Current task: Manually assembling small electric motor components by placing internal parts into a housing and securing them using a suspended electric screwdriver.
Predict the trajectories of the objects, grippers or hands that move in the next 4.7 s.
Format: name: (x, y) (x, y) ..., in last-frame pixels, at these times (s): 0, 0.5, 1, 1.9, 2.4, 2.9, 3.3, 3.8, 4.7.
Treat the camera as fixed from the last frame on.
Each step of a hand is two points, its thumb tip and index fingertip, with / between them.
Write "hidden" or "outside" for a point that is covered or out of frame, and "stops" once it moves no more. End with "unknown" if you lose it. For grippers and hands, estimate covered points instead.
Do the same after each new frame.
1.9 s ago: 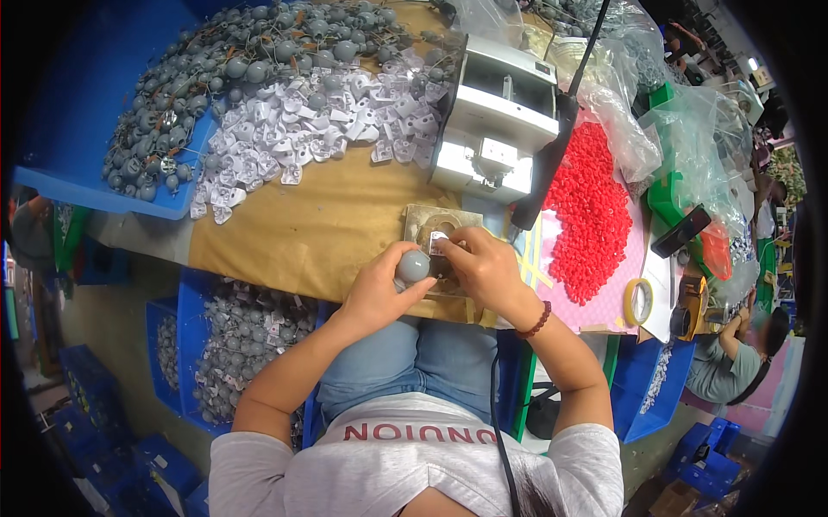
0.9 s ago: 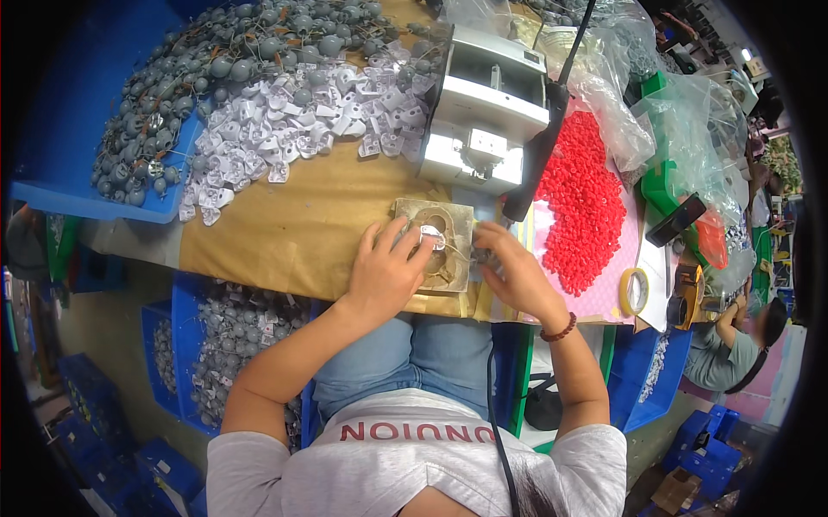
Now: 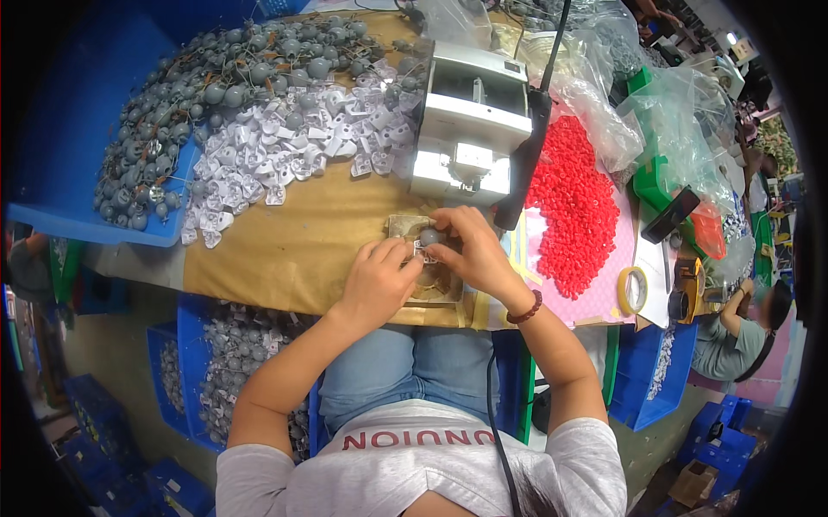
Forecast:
black electric screwdriver: (528, 158) (528, 158) (600, 140) (507, 165) (504, 184) (499, 213) (551, 167) (526, 156) (526, 156)
gray ball component with wire: (430, 237) hidden hidden hidden hidden hidden (428, 239) (431, 250) (282, 344)
white plastic housing: (424, 251) (431, 253) (429, 254) hidden hidden hidden (425, 254) (431, 261) (289, 356)
left hand: (408, 276)/(417, 260) (422, 261)/(426, 239) (421, 262)/(424, 237) (422, 261)/(424, 238) (422, 260)/(422, 239) (420, 260)/(420, 241) (424, 259)/(422, 233) (422, 264)/(423, 244) (282, 354)/(275, 339)
right hand: (433, 252)/(434, 217) (508, 179)/(537, 153) (530, 132)/(578, 92) (435, 203)/(459, 157) (429, 221)/(453, 176) (425, 239)/(431, 227) (520, 172)/(533, 163) (435, 228)/(434, 222) (537, 227)/(536, 219)

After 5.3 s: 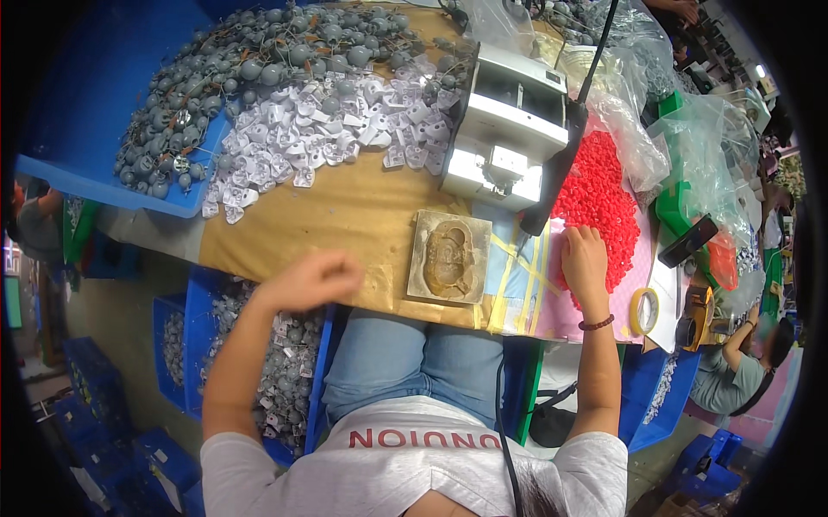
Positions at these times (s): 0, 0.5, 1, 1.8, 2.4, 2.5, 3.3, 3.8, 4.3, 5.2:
gray ball component with wire: hidden hidden hidden (436, 59) (394, 226) (394, 273) (418, 303) (414, 289) (450, 269) (510, 236)
white plastic housing: hidden (408, 187) (451, 245) stops
left hand: (352, 284)/(353, 278) (407, 198)/(401, 184) (442, 252)/(461, 219) (431, 48)/(431, 59) (419, 293)/(412, 254) (420, 284)/(414, 246) (429, 307)/(429, 290) (417, 292)/(418, 279) (415, 283)/(422, 263) (431, 276)/(450, 253)
right hand: (569, 241)/(567, 237) (561, 240)/(564, 233) (453, 264)/(455, 256) (455, 265)/(473, 218) (421, 294)/(395, 262) (437, 291)/(411, 258) (462, 269)/(449, 253) (458, 280)/(451, 261) (456, 280)/(453, 264) (501, 247)/(512, 226)

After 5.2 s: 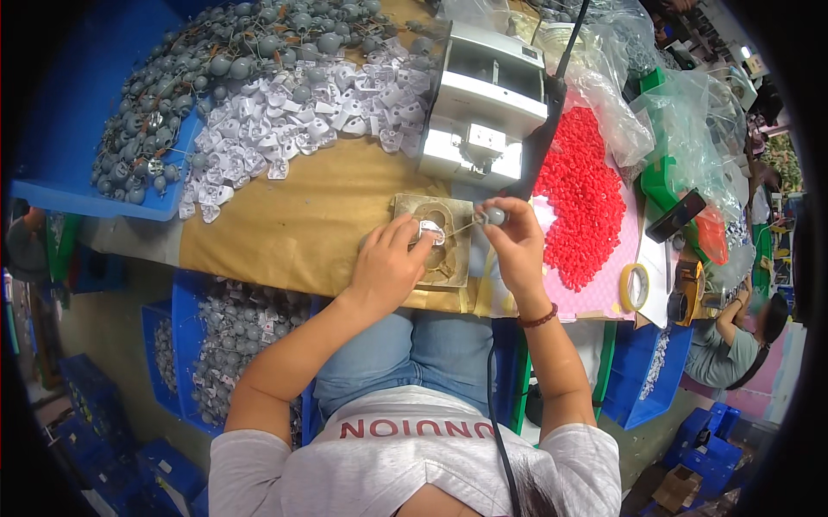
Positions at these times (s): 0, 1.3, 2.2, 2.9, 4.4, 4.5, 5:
black electric screwdriver: (538, 140) (543, 142) (526, 134) (523, 164) (538, 143) stops
gray ball component with wire: (493, 216) hidden (438, 221) hidden (438, 230) stops
left hand: (414, 261)/(432, 236) (428, 241)/(434, 218) stops
right hand: (484, 228)/(494, 206) (526, 147)/(549, 130) (463, 152)/(475, 140) (445, 184)/(464, 175) (445, 217)/(444, 210) (445, 213)/(443, 208) (458, 177)/(449, 178)

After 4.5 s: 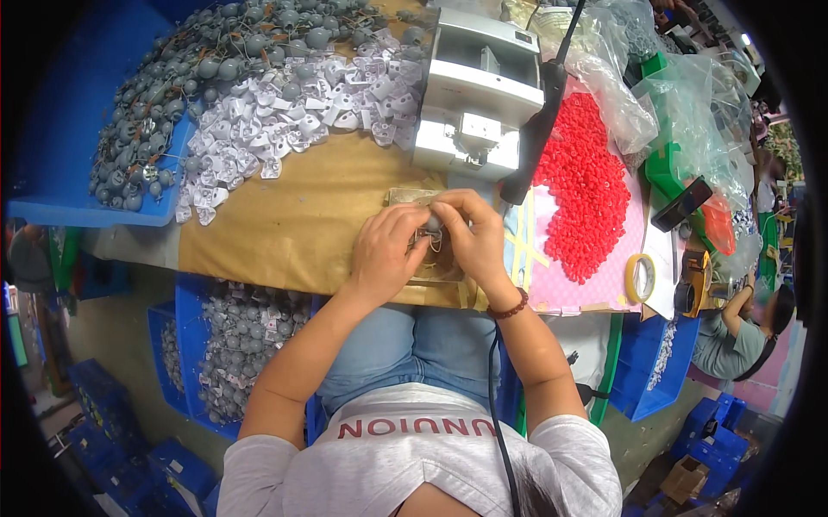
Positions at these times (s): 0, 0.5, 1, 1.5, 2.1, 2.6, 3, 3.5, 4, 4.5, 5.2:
gray ball component with wire: hidden hidden hidden hidden hidden hidden hidden hidden (257, 75) (361, 218) (388, 277)
gray plastic ball: hidden hidden hidden hidden hidden hidden hidden (396, 65) (323, 79) (326, 90) (326, 90)
white plastic housing: hidden hidden hidden hidden (375, 204) (421, 226) stops
left hand: (425, 241)/(427, 216) (425, 242)/(426, 218) (283, 306)/(289, 279) (359, 131)/(362, 116) (375, 220)/(377, 209) (420, 237)/(429, 211) (406, 61)/(412, 46) (381, 54)/(383, 50) (286, 80)/(287, 59) (386, 267)/(391, 251) (403, 294)/(395, 253)
right hand: (440, 207)/(438, 202) (452, 170)/(443, 170) (551, 222)/(553, 212) (557, 210)/(554, 205) (559, 208)/(553, 197) (437, 237)/(441, 228) (434, 246)/(431, 234) (433, 244)/(429, 232) (441, 240)/(439, 216) (399, 213)/(375, 204) (428, 288)/(415, 253)

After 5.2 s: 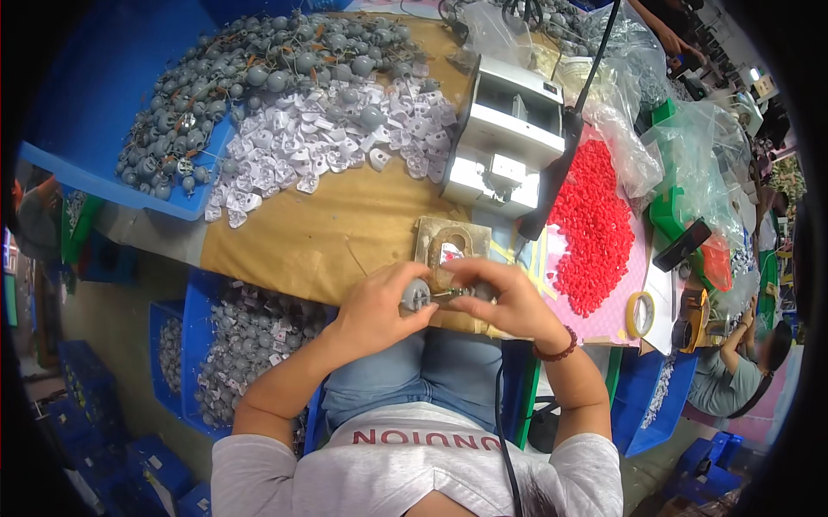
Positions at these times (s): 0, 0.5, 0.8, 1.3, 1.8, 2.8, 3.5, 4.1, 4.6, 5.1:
black electric screwdriver: (554, 174) (554, 174) (554, 174) (554, 174) (554, 174) (554, 174) (554, 174) (566, 173) (560, 107) (546, 175)
gray ball component with wire: (417, 295) (425, 287) (430, 285) (423, 274) (397, 260) (486, 249) (457, 240) stops
left hand: (428, 313)/(424, 274) (427, 299)/(427, 277) (435, 300)/(435, 276) (424, 289)/(428, 266) (433, 284)/(445, 256) (433, 281)/(447, 259) (440, 270)/(447, 249) (450, 262)/(455, 241) stops
right hand: (453, 308)/(444, 275) (462, 271)/(455, 260) (461, 265)/(455, 253) (469, 272)/(453, 258) (467, 278)/(455, 262) (479, 259)/(474, 237) (447, 252)/(470, 227) (554, 176)/(583, 163) (519, 106)/(538, 101) (479, 196)/(490, 189)

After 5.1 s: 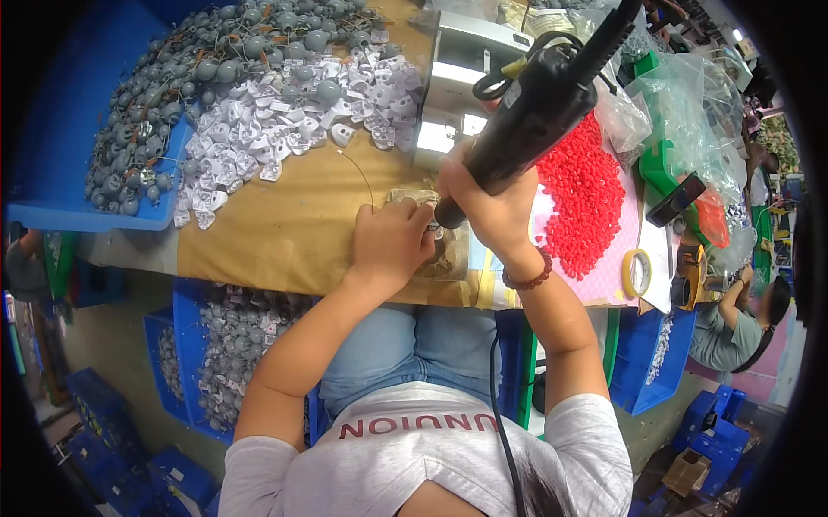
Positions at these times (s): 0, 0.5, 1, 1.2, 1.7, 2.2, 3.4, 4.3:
black electric screwdriver: (521, 132) (513, 174) (561, 144) (545, 138) (533, 130) stops
white plastic housing: (342, 133) (342, 133) (342, 133) (342, 133) (342, 133) (342, 133) (342, 133) (431, 230)
left hand: (427, 235)/(425, 216) (425, 237)/(429, 218) (428, 234)/(425, 209) (429, 239)/(431, 214) (426, 239)/(430, 220) (425, 243)/(426, 220) (317, 228)/(300, 205) (421, 242)/(420, 222)
right hand: (446, 162)/(458, 152) (436, 207)/(459, 161) (500, 152)/(520, 148) (530, 158)/(551, 139) (434, 192)/(429, 187) (441, 179)/(436, 173) (535, 242)/(530, 228) (506, 233)/(507, 222)

